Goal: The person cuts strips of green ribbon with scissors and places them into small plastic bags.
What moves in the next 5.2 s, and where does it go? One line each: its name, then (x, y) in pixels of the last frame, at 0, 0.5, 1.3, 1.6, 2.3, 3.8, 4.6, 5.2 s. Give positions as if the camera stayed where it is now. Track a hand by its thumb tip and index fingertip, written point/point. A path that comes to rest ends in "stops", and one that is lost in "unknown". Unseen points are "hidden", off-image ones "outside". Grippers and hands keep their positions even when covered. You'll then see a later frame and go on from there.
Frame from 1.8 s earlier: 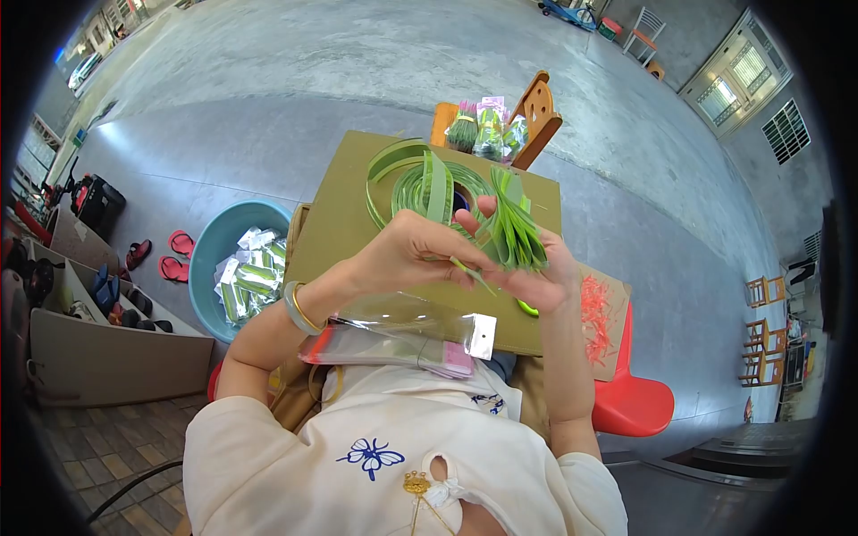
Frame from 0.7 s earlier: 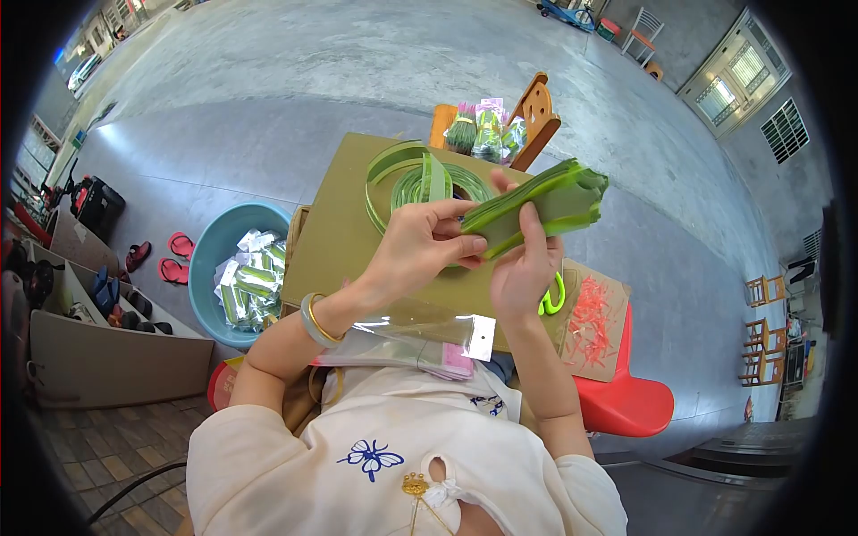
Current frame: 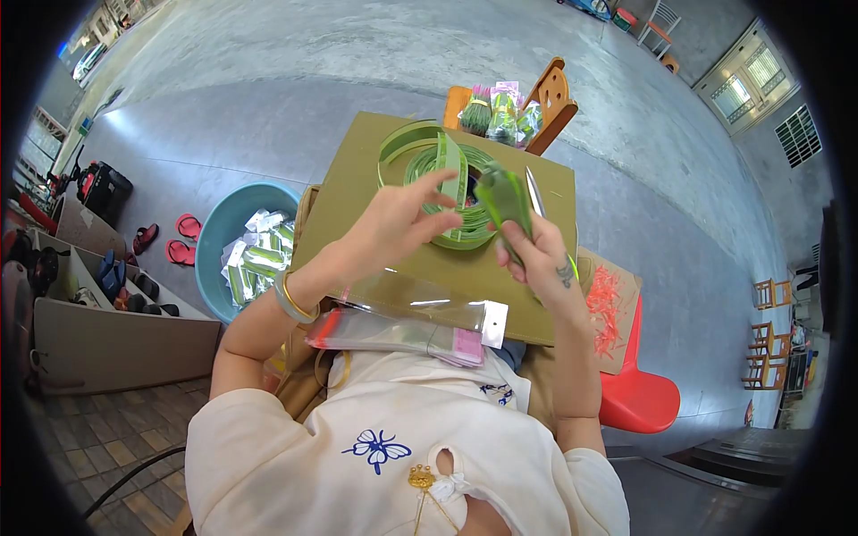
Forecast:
folded green ribbon bundle: (507, 208) (545, 214) (484, 190) (494, 197) (459, 211) (456, 206) (438, 203) (413, 185)
clear plastic bag with white header: (426, 306) (429, 303) (441, 186) (437, 168) (427, 154) (445, 172) (424, 185) (411, 182)
left hand: (451, 235)/(456, 200) (394, 292)/(394, 271) (427, 219)/(436, 173) (414, 203)/(430, 170) (426, 204)/(447, 157) (432, 231)/(464, 215) (432, 228)/(455, 208) (440, 254)/(451, 207)
right hand: (507, 222)/(492, 221) (543, 209)/(522, 217) (480, 182)/(460, 183) (490, 185)/(468, 187) (459, 211)/(440, 224) (461, 228)/(439, 244) (464, 250)/(466, 226) (429, 254)/(438, 219)

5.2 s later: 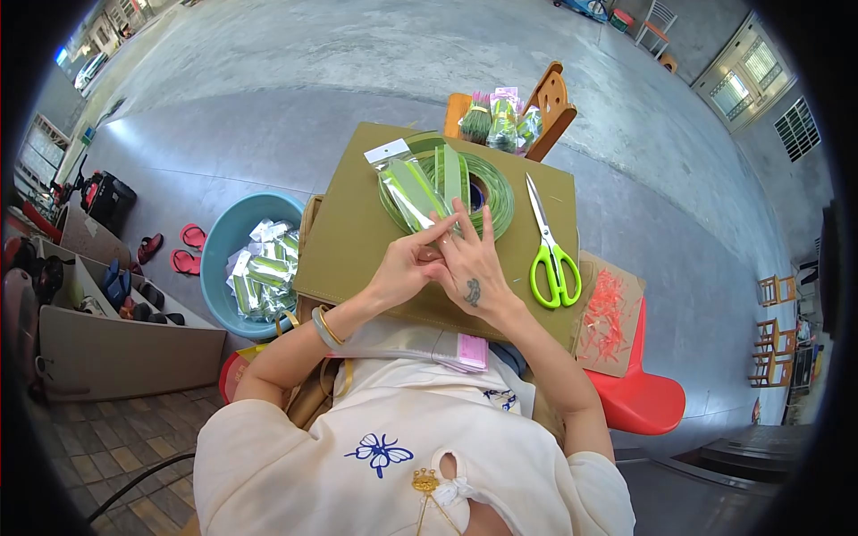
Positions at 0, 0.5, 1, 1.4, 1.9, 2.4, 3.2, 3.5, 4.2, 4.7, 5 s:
folded green ribbon bundle: (414, 194) (408, 202) (422, 204) (445, 212) (435, 204) (463, 221) (458, 223) (457, 224) (466, 206) stops
clear plastic bag with white header: (412, 192) (405, 199) (420, 200) (450, 220) (439, 211) (464, 234) (458, 226) (457, 219) (466, 216) stops
left hand: (442, 261)/(452, 215) (434, 265)/(431, 215) (450, 253)/(447, 202) (475, 279)/(489, 225) (443, 271)/(474, 245) (413, 266)/(430, 244) (442, 282)/(447, 270) (442, 270)/(436, 267) (454, 228)/(442, 214) stops
right hand: (431, 262)/(439, 227) (448, 271)/(451, 264) (469, 267)/(477, 263) (606, 302)/(613, 309) (622, 282)/(623, 283) (481, 266)/(471, 243) (466, 287)/(472, 278) (471, 275)/(474, 275) (484, 288)/(489, 272) (474, 295)/(488, 247) (480, 291)/(485, 242)

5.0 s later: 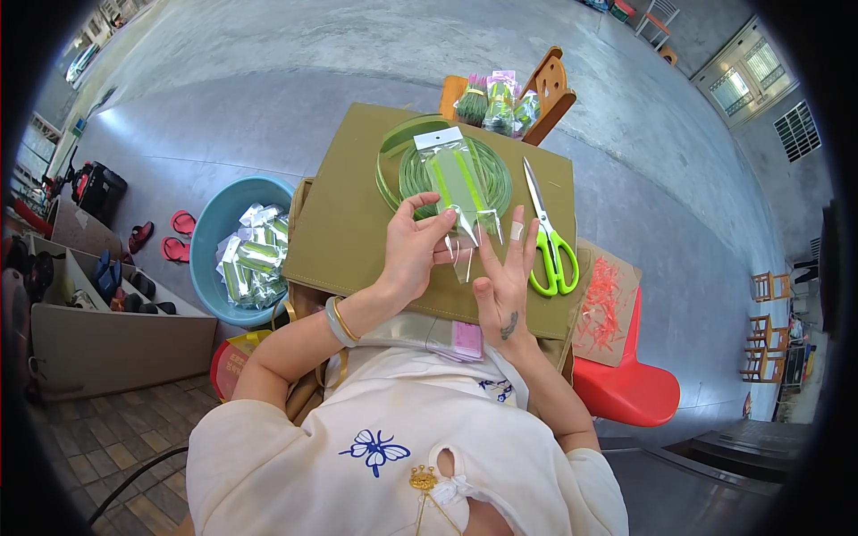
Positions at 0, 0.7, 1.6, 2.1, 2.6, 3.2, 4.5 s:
folded green ribbon bundle: (457, 185) (451, 182) (449, 186) (447, 194) (445, 195) (443, 187) (447, 206)
clear plastic bag with white header: (459, 196) (453, 193) (449, 192) (445, 194) (440, 193) (438, 183) (441, 204)
left hand: (450, 210)/(438, 199) (450, 217)/(436, 199) (446, 214)/(445, 207) (452, 224)/(462, 211) (455, 230)/(467, 209) (457, 236)/(470, 210) (464, 234)/(462, 201)
right hand: (478, 279)/(483, 227) (518, 253)/(515, 237) (477, 264)/(480, 236) (481, 250)/(486, 228) (486, 245)/(495, 223) (494, 242)/(493, 225) (498, 257)/(493, 246)

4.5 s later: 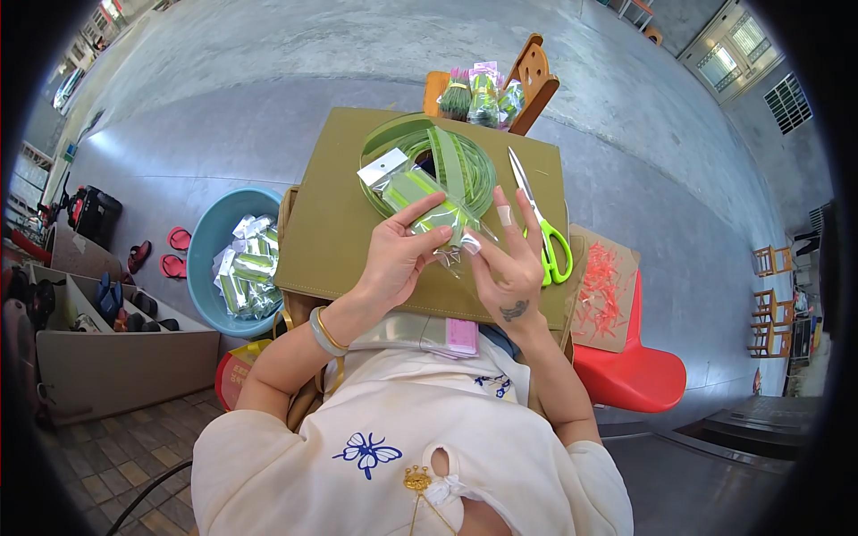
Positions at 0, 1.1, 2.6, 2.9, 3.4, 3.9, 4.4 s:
folded green ribbon bundle: (426, 204) (438, 209) (428, 205) (429, 204) (401, 204) hidden hidden
clear plastic bag with white header: (421, 202) (439, 213) (429, 197) (430, 196) (400, 187) hidden hidden
left hand: (446, 230)/(443, 197) (431, 272)/(431, 265) (405, 249)/(402, 256) (408, 251)/(403, 256) (383, 249)/(390, 249) (236, 264)/(212, 241) (323, 236)/(325, 216)
right hand: (483, 251)/(476, 240) (460, 270)/(461, 263) (445, 255)/(444, 257) (449, 245)/(455, 244) (431, 239)/(451, 238) (540, 219)/(551, 212) (534, 247)/(557, 241)

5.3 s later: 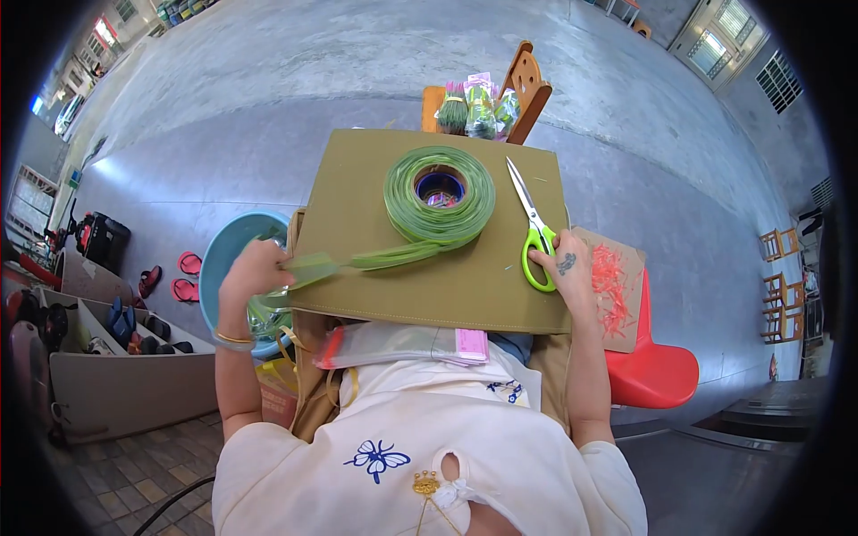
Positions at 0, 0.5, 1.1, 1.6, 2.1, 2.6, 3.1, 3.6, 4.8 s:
green-handled scissors: (536, 225) (546, 219) (489, 266) (470, 264) (471, 264) (547, 206) (532, 235) stops
long green ribbon strip: (298, 273) (271, 266) (375, 211) (374, 239) (373, 239) (287, 241) (462, 162) (461, 175) (474, 152)
left hand: (284, 282)/(278, 271) (362, 259)/(352, 226) (411, 163)/(415, 169) (415, 200)/(416, 207) (415, 200)/(416, 206) (311, 227)/(305, 233) (537, 65)/(519, 61) (521, 163)/(527, 146) (355, 207)/(369, 206)
right hand: (535, 254)/(558, 248) (553, 233)/(554, 243) (537, 294)/(481, 309) (487, 284)/(463, 305) (482, 290)/(479, 311) (545, 236)/(553, 240) (524, 162)/(505, 126) (588, 114)/(574, 103) (627, 107)/(604, 85)

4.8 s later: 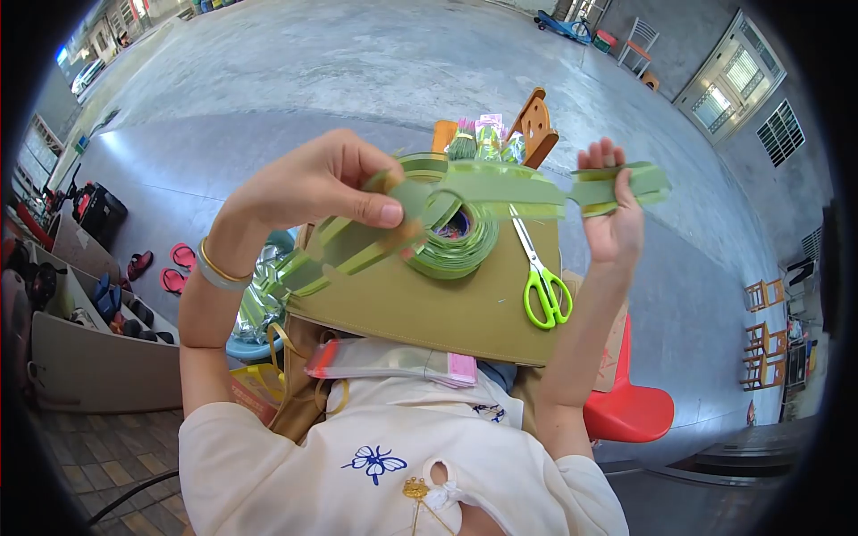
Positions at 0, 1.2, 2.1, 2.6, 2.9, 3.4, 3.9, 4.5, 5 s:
long green ribbon strip: (496, 192) (507, 209) (502, 178) (516, 225) (531, 207) (473, 238) (460, 254) (451, 259) (440, 232)
left hand: (401, 223)/(408, 224) (431, 248)/(436, 242) (517, 107)/(515, 112) (409, 282)/(426, 281) (432, 285)/(440, 263) (485, 178)/(486, 165) (460, 199)/(445, 203) (446, 191)/(458, 182) (450, 214)/(453, 204)
right hand: (628, 164)/(611, 143) (624, 164)/(616, 154) (509, 133)/(495, 120) (601, 159)/(598, 143) (542, 177)/(529, 166) (512, 197)/(435, 212) (440, 279)/(417, 260) (436, 263)/(416, 248) (451, 258)/(460, 203)

